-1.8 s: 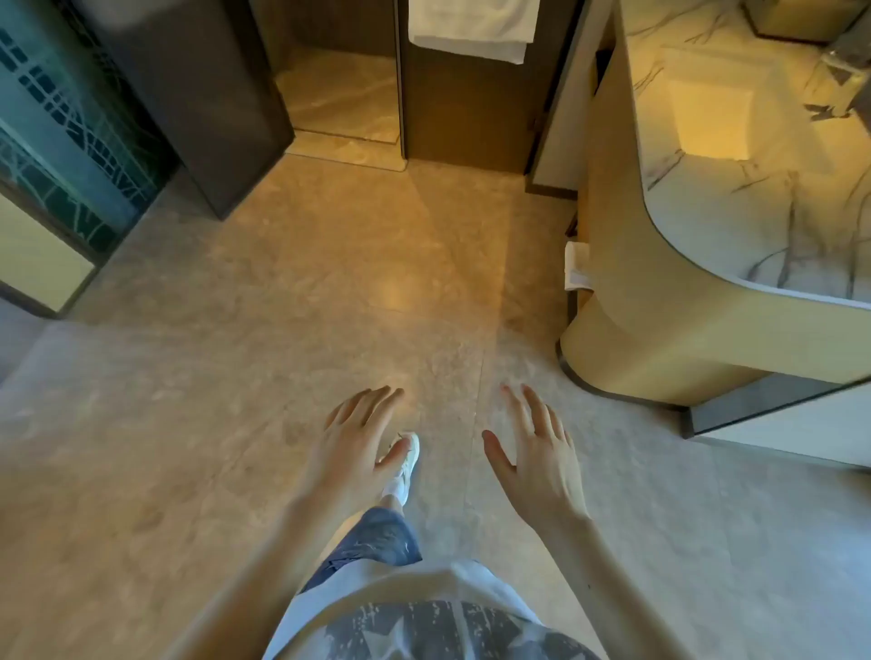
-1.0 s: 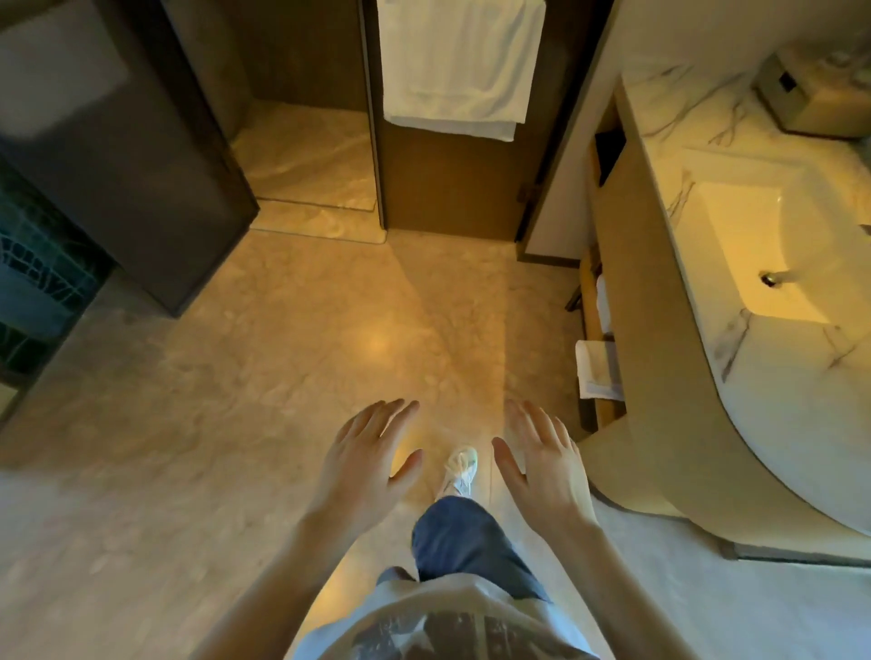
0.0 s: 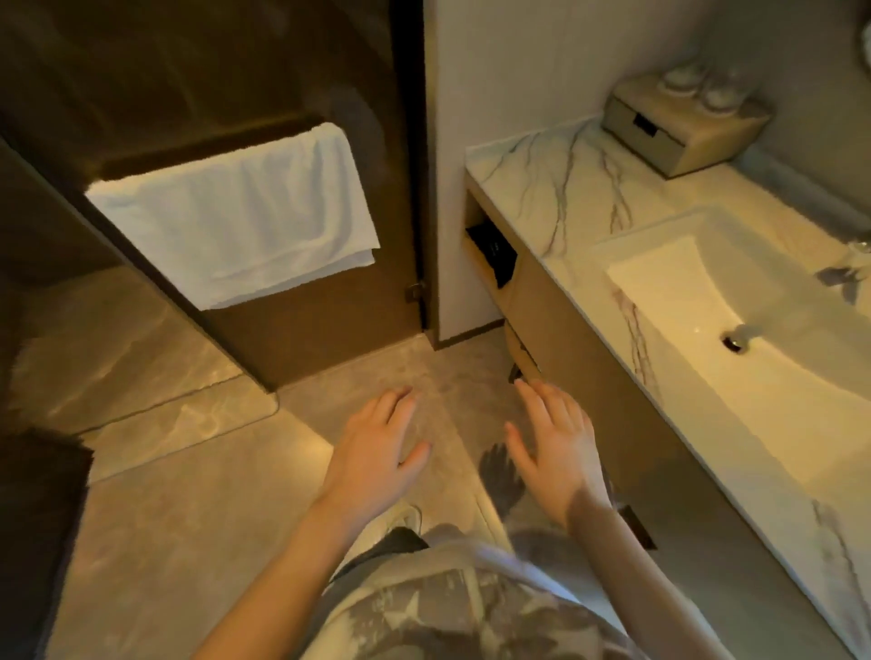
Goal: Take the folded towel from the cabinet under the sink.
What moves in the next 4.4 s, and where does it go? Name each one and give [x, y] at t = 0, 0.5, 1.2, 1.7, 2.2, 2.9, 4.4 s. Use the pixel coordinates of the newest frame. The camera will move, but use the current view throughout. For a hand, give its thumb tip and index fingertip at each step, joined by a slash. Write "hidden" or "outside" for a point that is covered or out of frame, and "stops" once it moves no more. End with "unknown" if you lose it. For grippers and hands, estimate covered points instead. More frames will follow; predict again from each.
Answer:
white towel with a small label: [594, 475] [594, 475] [594, 475] [594, 475] [594, 475] [599, 468] [532, 513]
left hand: [431, 432]/[422, 388] [477, 351]/[497, 319] [480, 544]/[514, 509] [528, 506]/[551, 482] [517, 509]/[533, 498] [584, 456]/[593, 445] [499, 515]/[531, 483]
right hand: [511, 423]/[522, 382] [551, 418]/[587, 407] [547, 628]/[598, 615] [567, 563]/[600, 556] [542, 531]/[560, 527] [608, 486]/[623, 482] [531, 553]/[562, 535]

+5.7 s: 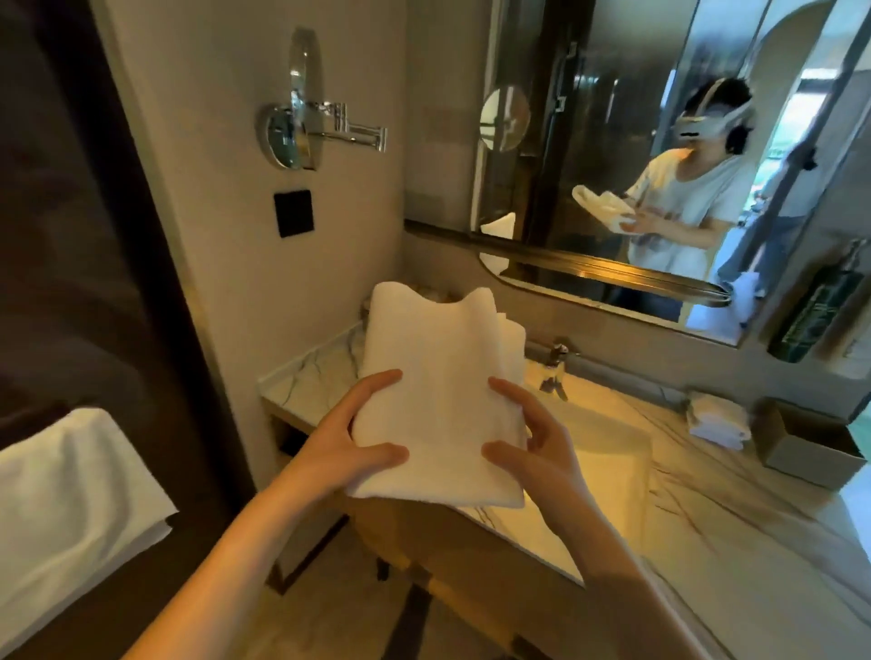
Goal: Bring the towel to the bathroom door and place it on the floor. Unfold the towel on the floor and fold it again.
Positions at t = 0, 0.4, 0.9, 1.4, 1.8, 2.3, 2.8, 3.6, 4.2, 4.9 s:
white towel with a small label: [442, 397] [315, 511] outside hidden hidden hidden hidden outside outside outside
left hand: [411, 448]/[403, 371] [301, 587]/[241, 511] outside unknown
right hand: [484, 443]/[492, 385] [367, 520]/[347, 461] outside unknown

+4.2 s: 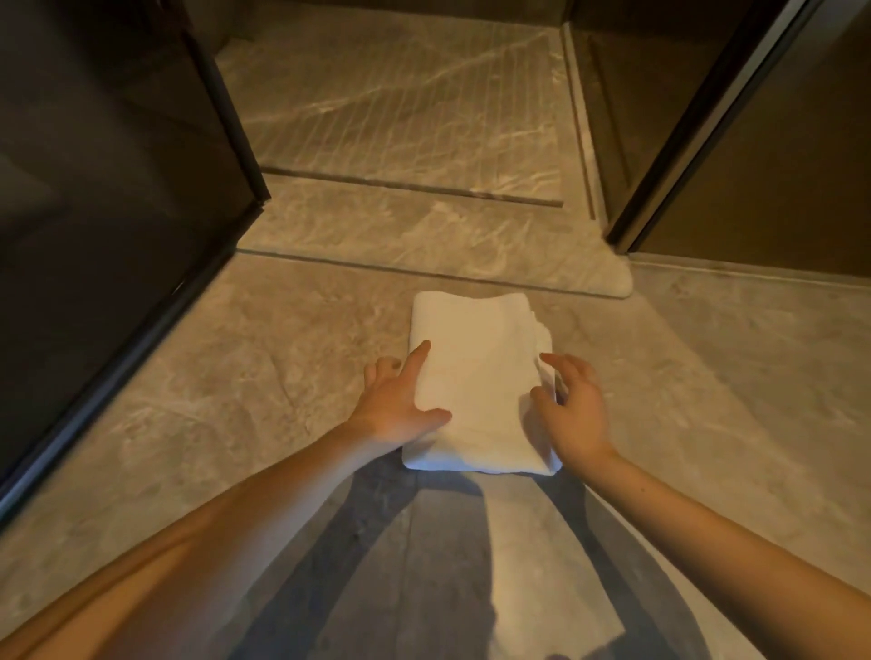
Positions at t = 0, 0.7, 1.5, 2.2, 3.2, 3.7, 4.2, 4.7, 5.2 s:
white towel with a small label: [479, 381] [491, 396] [488, 379] [489, 379] [463, 379] [460, 374] [443, 375] [415, 381] [409, 375]
left hand: [448, 408]/[426, 340] [482, 403]/[478, 362] [524, 485]/[526, 412] [500, 396]/[493, 365] [429, 347]/[424, 323] [437, 351]/[427, 329] [368, 355]/[352, 337] [311, 395]/[290, 390] [376, 375]/[377, 337]
right hand: [538, 388]/[540, 358] [500, 414]/[504, 374] [571, 400]/[563, 370] [556, 378]/[554, 348] [515, 417]/[538, 381] [489, 411]/[515, 371] [481, 422]/[502, 373] [496, 428]/[520, 378] [437, 392]/[449, 345]

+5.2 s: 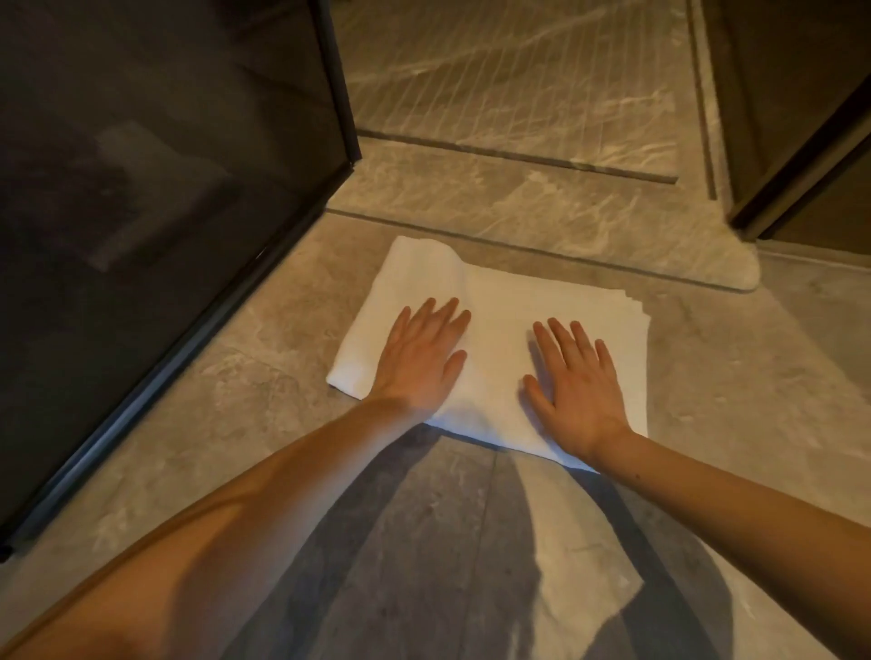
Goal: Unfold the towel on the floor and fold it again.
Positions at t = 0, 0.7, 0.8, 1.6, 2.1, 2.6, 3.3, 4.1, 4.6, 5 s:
white towel with a small label: [497, 351] [493, 368] [495, 365] [453, 380] [421, 366] [421, 357] [424, 358] [413, 362] [422, 373] [421, 378]
left hand: [462, 347]/[465, 307] [512, 405]/[481, 351] [512, 399]/[481, 348] [427, 400]/[418, 357] [410, 388]/[390, 346] [402, 390]/[396, 346] [345, 424]/[350, 385] [323, 425]/[323, 371] [361, 429]/[387, 378] [399, 415]/[422, 358]
right hand: [527, 372]/[541, 324] [530, 383]/[510, 336] [516, 372]/[508, 327] [484, 347]/[484, 302] [433, 362]/[440, 323] [431, 367]/[436, 324] [432, 369]/[435, 326] [431, 370]/[435, 327] [375, 334]/[380, 302] [447, 312]/[418, 272]

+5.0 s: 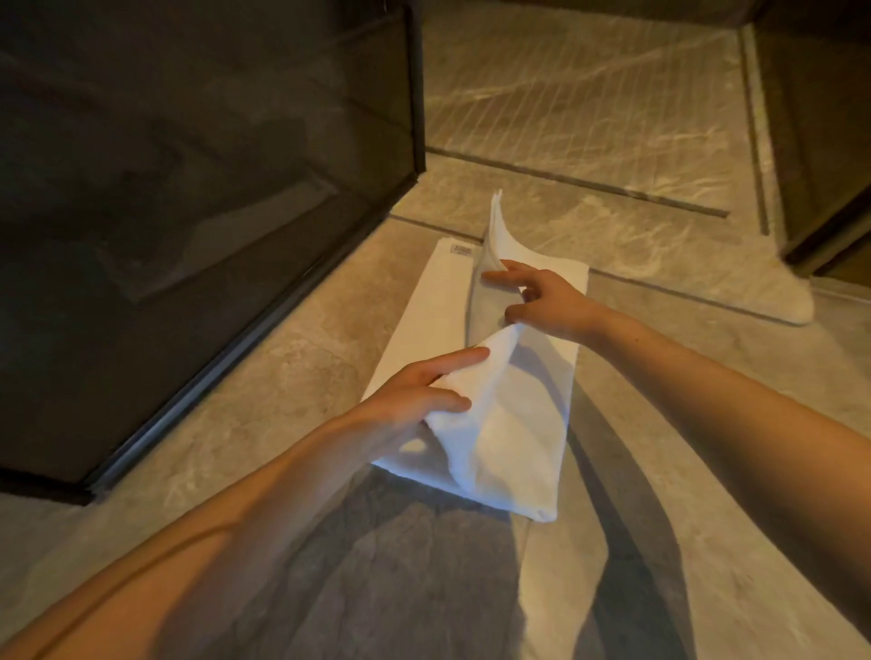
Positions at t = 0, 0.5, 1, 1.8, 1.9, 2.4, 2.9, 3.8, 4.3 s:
white towel with a small label: [483, 374] [573, 379] [601, 397] [599, 391] [599, 391] [549, 451] [498, 443] [440, 398] [435, 409]
left hand: [464, 405]/[490, 353] [647, 432]/[674, 385] [736, 510]/[745, 467] [567, 394]/[585, 362] [568, 392]/[584, 362] [565, 458]/[541, 414] [439, 403]/[443, 361] [332, 376]/[331, 347] [345, 390]/[367, 361]
right hand: [509, 315]/[484, 276] [688, 343]/[657, 288] [755, 439]/[739, 387] [660, 428]/[688, 390] [667, 432]/[690, 391] [607, 393]/[589, 342] [482, 393]/[476, 352] [419, 379]/[417, 339] [375, 298]/[369, 275]

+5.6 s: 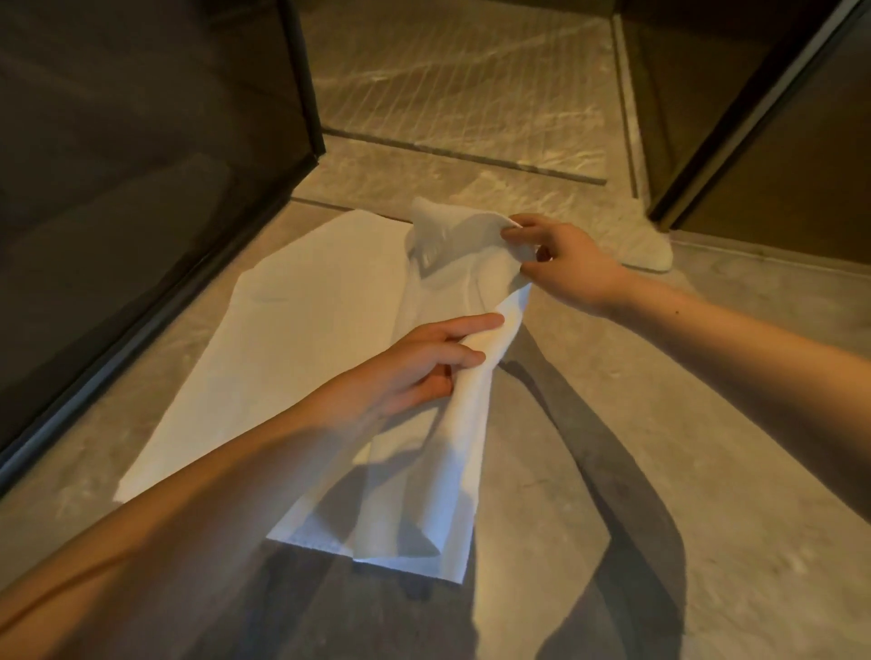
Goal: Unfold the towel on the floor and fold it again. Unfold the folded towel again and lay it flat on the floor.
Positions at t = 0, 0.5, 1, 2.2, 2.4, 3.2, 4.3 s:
white towel with a small label: [347, 381] [389, 385] [441, 320] stops
left hand: [477, 362]/[504, 324] [563, 426]/[572, 395] [498, 382]/[483, 360] unknown
right hand: [526, 261]/[497, 234] [605, 344]/[592, 337] [555, 367]/[565, 339] unknown

